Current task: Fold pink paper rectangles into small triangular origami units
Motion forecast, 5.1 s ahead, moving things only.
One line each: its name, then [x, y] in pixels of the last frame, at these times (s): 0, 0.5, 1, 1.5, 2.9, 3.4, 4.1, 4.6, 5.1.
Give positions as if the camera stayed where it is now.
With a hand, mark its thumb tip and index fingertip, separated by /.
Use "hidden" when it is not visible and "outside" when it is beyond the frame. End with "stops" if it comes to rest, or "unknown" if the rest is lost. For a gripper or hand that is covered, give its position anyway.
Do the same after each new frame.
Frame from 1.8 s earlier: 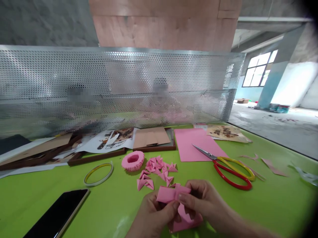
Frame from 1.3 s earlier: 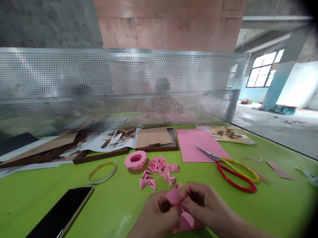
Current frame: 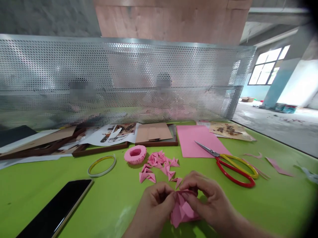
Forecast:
pink paper origami piece: [181, 199] [179, 204] [177, 205] [183, 202] [182, 200] [181, 205] [181, 194] [180, 197] [181, 199]
left hand: [185, 190]/[179, 204] [181, 190]/[177, 201] [183, 190]/[178, 202] [188, 192]/[186, 201] [187, 194]/[186, 205] [185, 191]/[185, 203] [178, 186]/[181, 203] [186, 191]/[184, 204] [179, 191]/[184, 206]
right hand: [184, 195]/[180, 198] [188, 200]/[178, 201] [188, 204]/[175, 203] [189, 199]/[184, 201] [189, 200]/[177, 199] [189, 202]/[177, 200] [190, 188]/[178, 182] [178, 193]/[177, 193] [181, 193]/[177, 195]

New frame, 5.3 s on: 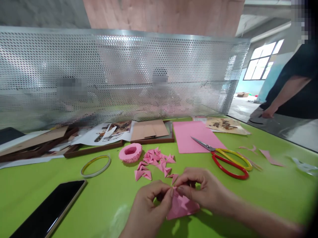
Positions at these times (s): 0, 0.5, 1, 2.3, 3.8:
pink paper origami piece: [176, 195] [178, 196] [181, 208] [174, 185] [168, 183]
left hand: [174, 190]/[181, 203] [175, 192]/[177, 207] [186, 197]/[179, 214] [178, 186]/[177, 201] [173, 184]/[175, 199]
right hand: [177, 189]/[174, 193] [178, 185]/[177, 192] [178, 196]/[183, 201] [174, 188]/[176, 190] [182, 190]/[172, 188]

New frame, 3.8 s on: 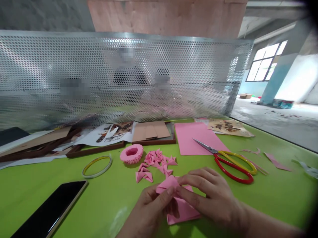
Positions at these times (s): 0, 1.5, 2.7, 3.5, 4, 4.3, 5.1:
pink paper origami piece: [170, 186] [170, 186] [170, 185] [169, 186] [165, 181] [170, 183] [169, 184]
left hand: [174, 187]/[177, 203] [176, 188]/[182, 199] [176, 187]/[180, 197] [177, 189]/[180, 207] [173, 183]/[176, 200] [177, 186]/[178, 193] [172, 184]/[175, 195]
right hand: [184, 194]/[174, 191] [180, 191]/[180, 188] [180, 191]/[181, 192] [180, 189]/[182, 200] [181, 193]/[178, 200] [179, 190]/[180, 200] [187, 193]/[183, 191]

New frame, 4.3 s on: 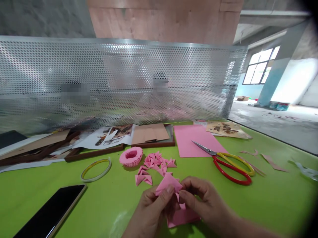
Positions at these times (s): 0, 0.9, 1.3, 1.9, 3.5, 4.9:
pink paper origami piece: [169, 184] [169, 186] [171, 192] [172, 193] [169, 190] [173, 197]
left hand: [176, 187]/[178, 195] [172, 185]/[175, 197] [178, 191]/[180, 207] unknown
right hand: [178, 192]/[180, 202] [186, 195]/[182, 193] [187, 205]/[181, 205] [185, 197]/[183, 203] [180, 195]/[179, 193] [177, 203]/[185, 208]

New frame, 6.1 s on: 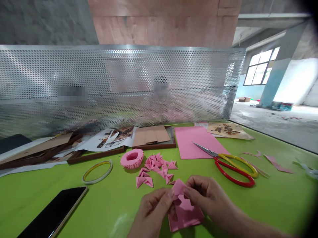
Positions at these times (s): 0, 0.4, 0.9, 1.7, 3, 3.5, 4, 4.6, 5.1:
pink paper origami piece: [179, 190] [178, 195] [176, 189] [180, 190] [184, 188] [175, 182] [182, 191] [184, 197] [181, 199]
left hand: [175, 189]/[181, 198] [176, 195]/[175, 209] [176, 194]/[175, 211] [179, 197]/[178, 214] [181, 203]/[188, 206] [175, 190]/[173, 202] [181, 194]/[177, 211] [184, 199]/[180, 217] [180, 203]/[177, 221]
right hand: [178, 188]/[187, 202] [179, 192]/[190, 204] [183, 205]/[177, 204] [188, 202]/[181, 208] [183, 196]/[195, 191] [186, 191]/[196, 195] [186, 203]/[180, 205] [185, 211]/[183, 209] [182, 203]/[182, 208]

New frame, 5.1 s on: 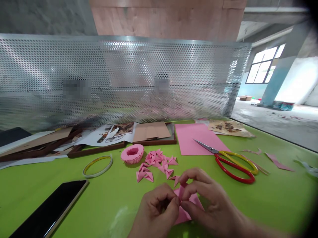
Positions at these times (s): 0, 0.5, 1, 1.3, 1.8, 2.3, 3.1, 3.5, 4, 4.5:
pink paper origami piece: [182, 194] [182, 195] [183, 194] [181, 196] [181, 194] [189, 192] [184, 186] [185, 188] [183, 193] [178, 189]
left hand: [180, 198]/[178, 215] [179, 193]/[177, 208] [187, 197]/[179, 212] [188, 194]/[180, 214] [186, 196]/[182, 213] [188, 199]/[182, 220] [182, 194]/[182, 212] [183, 193]/[181, 213] [181, 192]/[181, 207] [178, 186]/[172, 204]
right hand: [183, 198]/[182, 202] [186, 205]/[185, 208] [186, 205]/[187, 208] [184, 208]/[185, 212] [188, 206]/[185, 206] [183, 207]/[183, 185] [187, 179]/[178, 172] [179, 199]/[187, 200] [180, 200]/[185, 204] [181, 187]/[190, 203]

